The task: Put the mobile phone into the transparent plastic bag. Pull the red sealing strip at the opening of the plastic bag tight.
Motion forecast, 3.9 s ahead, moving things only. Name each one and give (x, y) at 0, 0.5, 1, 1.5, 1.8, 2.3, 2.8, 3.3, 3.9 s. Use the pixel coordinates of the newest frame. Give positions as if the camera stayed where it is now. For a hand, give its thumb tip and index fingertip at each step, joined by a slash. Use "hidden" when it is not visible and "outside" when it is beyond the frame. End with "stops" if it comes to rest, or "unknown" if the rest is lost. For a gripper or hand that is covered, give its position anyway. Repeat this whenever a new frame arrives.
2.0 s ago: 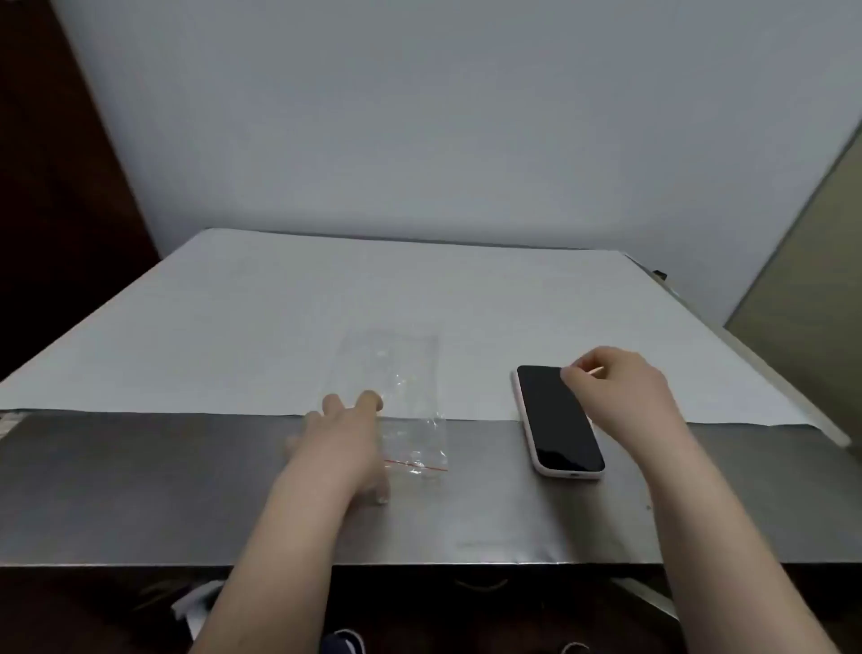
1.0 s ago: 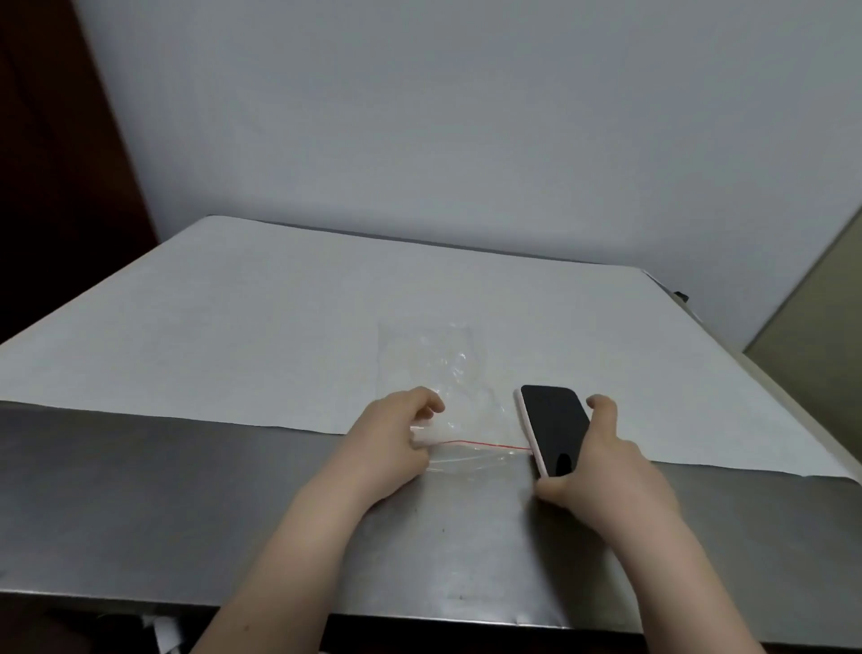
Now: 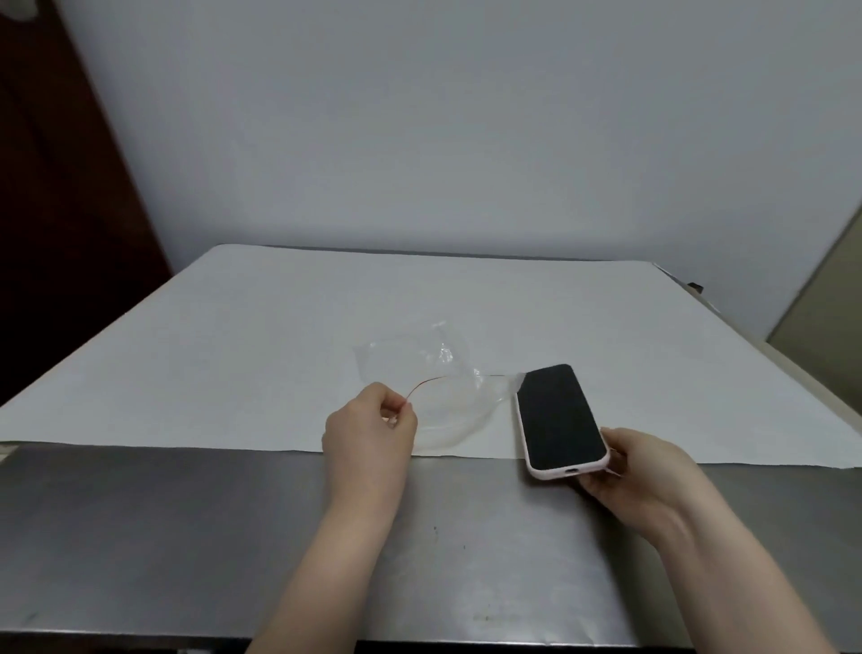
mobile phone in a pink case: (560, 419) (555, 391) (509, 428) (491, 414) (483, 423) (487, 419) (474, 387) (503, 383) (493, 375)
transparent zip bag with red strip: (427, 379) (405, 372) (397, 365) (413, 371) (413, 367) (445, 382) (457, 373) (488, 377) (493, 380)
left hand: (398, 405)/(407, 414) (385, 404)/(390, 418) (403, 394)/(401, 405) (439, 401)/(438, 408) (446, 412)/(445, 393) (487, 416)/(497, 416) (517, 432)/(532, 423) (492, 439)/(484, 449) (517, 437)/(530, 434)
right hand: (584, 446)/(575, 437) (593, 405)/(575, 415) (562, 408)/(556, 428) (538, 410)/(512, 432) (519, 424)/(493, 440) (519, 430)/(492, 431) (498, 437)/(485, 421) (511, 429)/(504, 392) (517, 400)/(524, 406)

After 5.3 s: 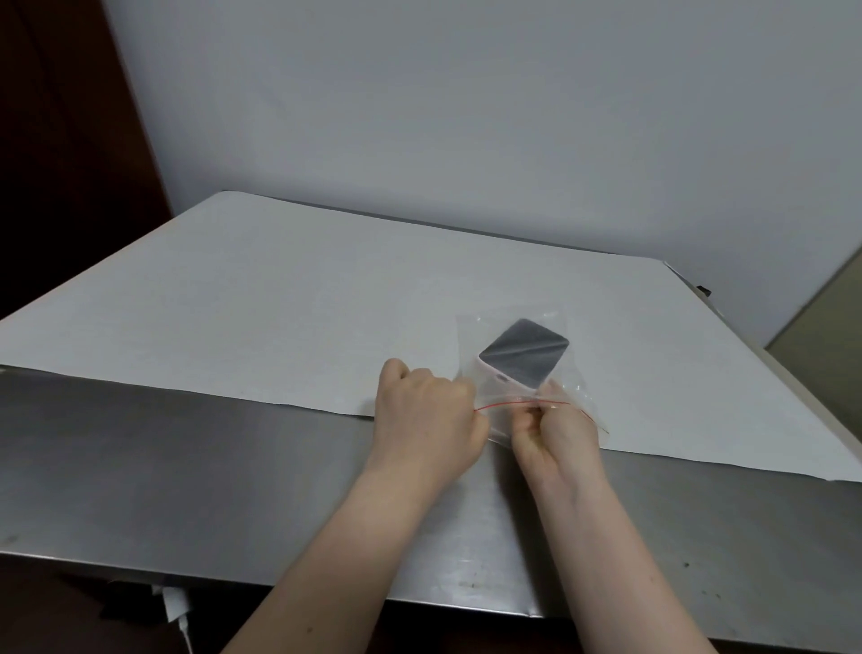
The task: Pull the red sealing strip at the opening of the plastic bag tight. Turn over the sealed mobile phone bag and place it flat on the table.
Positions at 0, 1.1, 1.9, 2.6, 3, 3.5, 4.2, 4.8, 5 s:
mobile phone in a pink case: (524, 355) (493, 352) (498, 370) (503, 383) (503, 383) (503, 383) (508, 387) (516, 359) (511, 379)
transparent zip bag with red strip: (523, 368) (489, 359) (499, 370) (503, 377) (501, 382) (504, 379) (504, 375) (522, 356) (524, 361)
left hand: (461, 422)/(454, 432) (497, 407)/(512, 406) (445, 424)/(464, 390) (467, 395)/(471, 383) (486, 421)/(495, 419) (468, 457)/(470, 411) (471, 425)/(473, 436) (421, 314)/(435, 321) (434, 277)/(442, 285)
right hand: (528, 396)/(555, 386) (499, 387)/(499, 370) (506, 408)/(498, 418) (544, 441)/(541, 356) (561, 426)/(536, 408) (577, 395)/(569, 403) (587, 383)/(579, 391) (613, 343)/(597, 347) (635, 323)/(620, 324)

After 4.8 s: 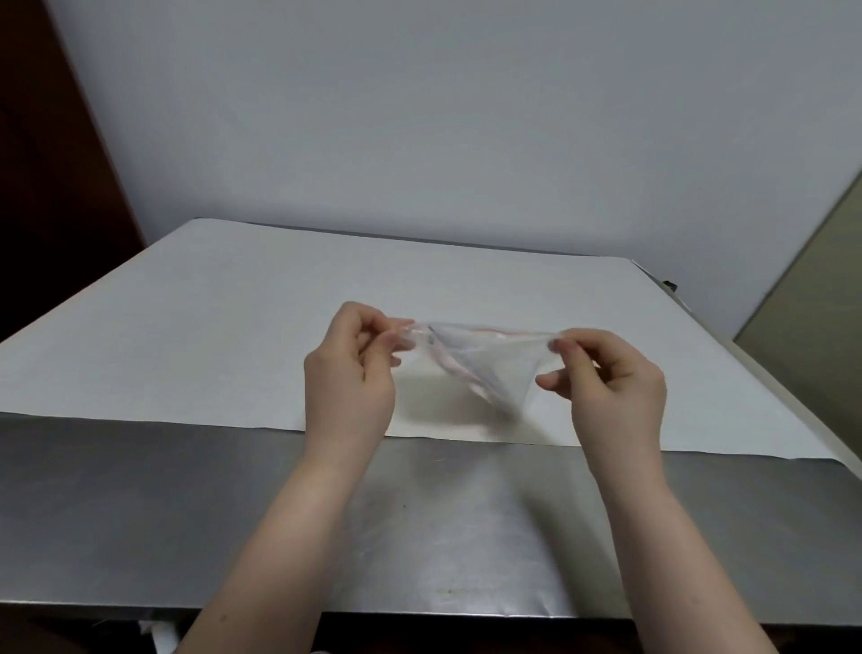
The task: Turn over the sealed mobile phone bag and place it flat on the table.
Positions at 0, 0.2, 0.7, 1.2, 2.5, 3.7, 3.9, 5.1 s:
mobile phone in a pink case: (474, 367) (468, 386) (477, 373) (470, 369) (454, 376) stops
transparent zip bag with red strip: (481, 363) (480, 367) (487, 343) (477, 345) (455, 377) stops
left hand: (382, 330)/(393, 336) (388, 294)/(395, 302) (391, 263)/(403, 274) (385, 271)/(392, 279) (402, 397)/(406, 393) (420, 402)/(415, 415) (438, 411)/(443, 409) (468, 406)/(465, 411)
right hand: (568, 344)/(552, 349) (585, 324)/(569, 326) (608, 295)/(600, 297) (591, 302)/(578, 305) (545, 395)/(541, 395) (524, 403)/(523, 403) (514, 406)/(515, 413) (516, 404)/(518, 414)

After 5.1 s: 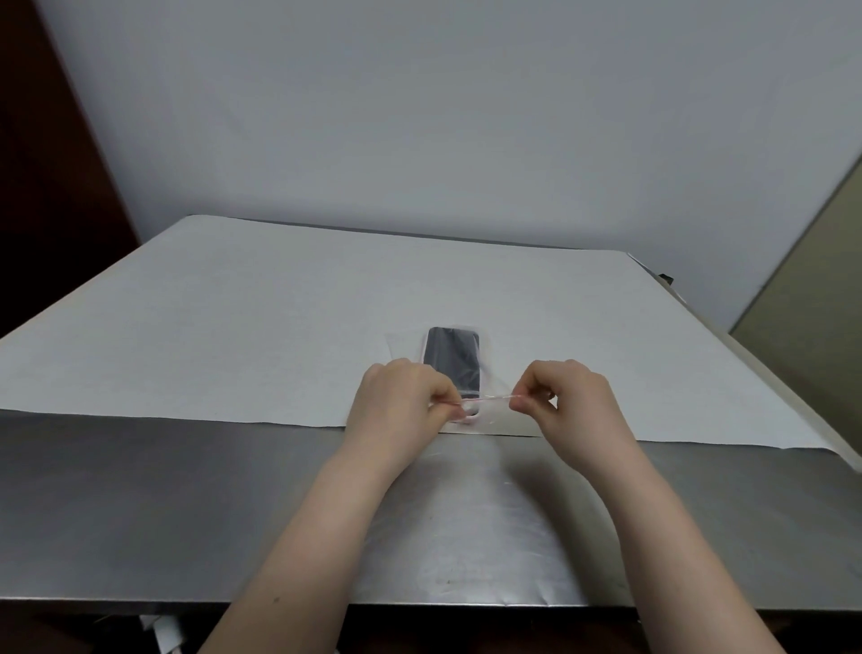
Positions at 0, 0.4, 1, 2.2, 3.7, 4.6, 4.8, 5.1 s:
transparent zip bag with red strip: (453, 373) (452, 375) (453, 373) (452, 375) (449, 377) (463, 375) (472, 372) (462, 312)
left hand: (466, 400)/(463, 405) (469, 400)/(464, 405) (473, 396)/(479, 404) (448, 391)/(449, 399) (421, 384)/(424, 392) (450, 462)/(438, 346) (435, 408)/(447, 361) (422, 344)/(430, 348)
right hand: (514, 398)/(516, 407) (491, 401)/(489, 404) (483, 400)/(483, 400) (481, 405)/(483, 383) (508, 389)/(503, 400) (526, 354)/(514, 361) (530, 341)/(520, 345) (524, 331)/(548, 291)

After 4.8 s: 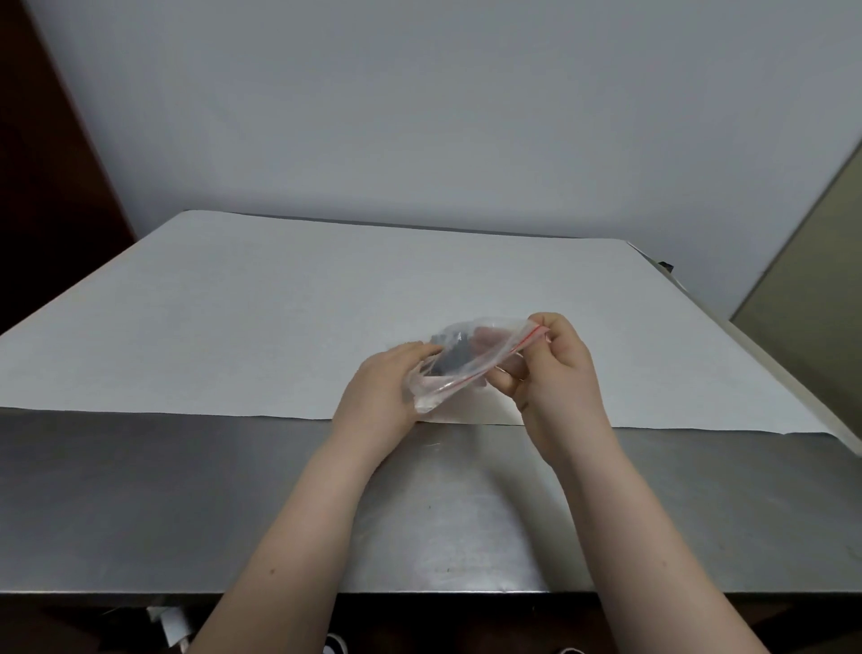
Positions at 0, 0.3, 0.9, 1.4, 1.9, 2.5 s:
mobile phone in a pink case: (455, 361) (442, 344) (462, 350) (472, 351) (474, 363) (469, 389)
transparent zip bag with red strip: (469, 361) (458, 301) (462, 323) (442, 327) (463, 389) (471, 410)
left hand: (433, 399)/(444, 351) (418, 334)/(426, 338) (437, 346)/(445, 334) (371, 308)/(443, 356) (453, 389)/(458, 392) (409, 352)/(415, 356)
right hand: (526, 330)/(517, 334) (520, 319)/(544, 278) (488, 370)/(491, 379) (545, 367)/(526, 355) (540, 393)/(523, 346) (534, 354)/(532, 349)

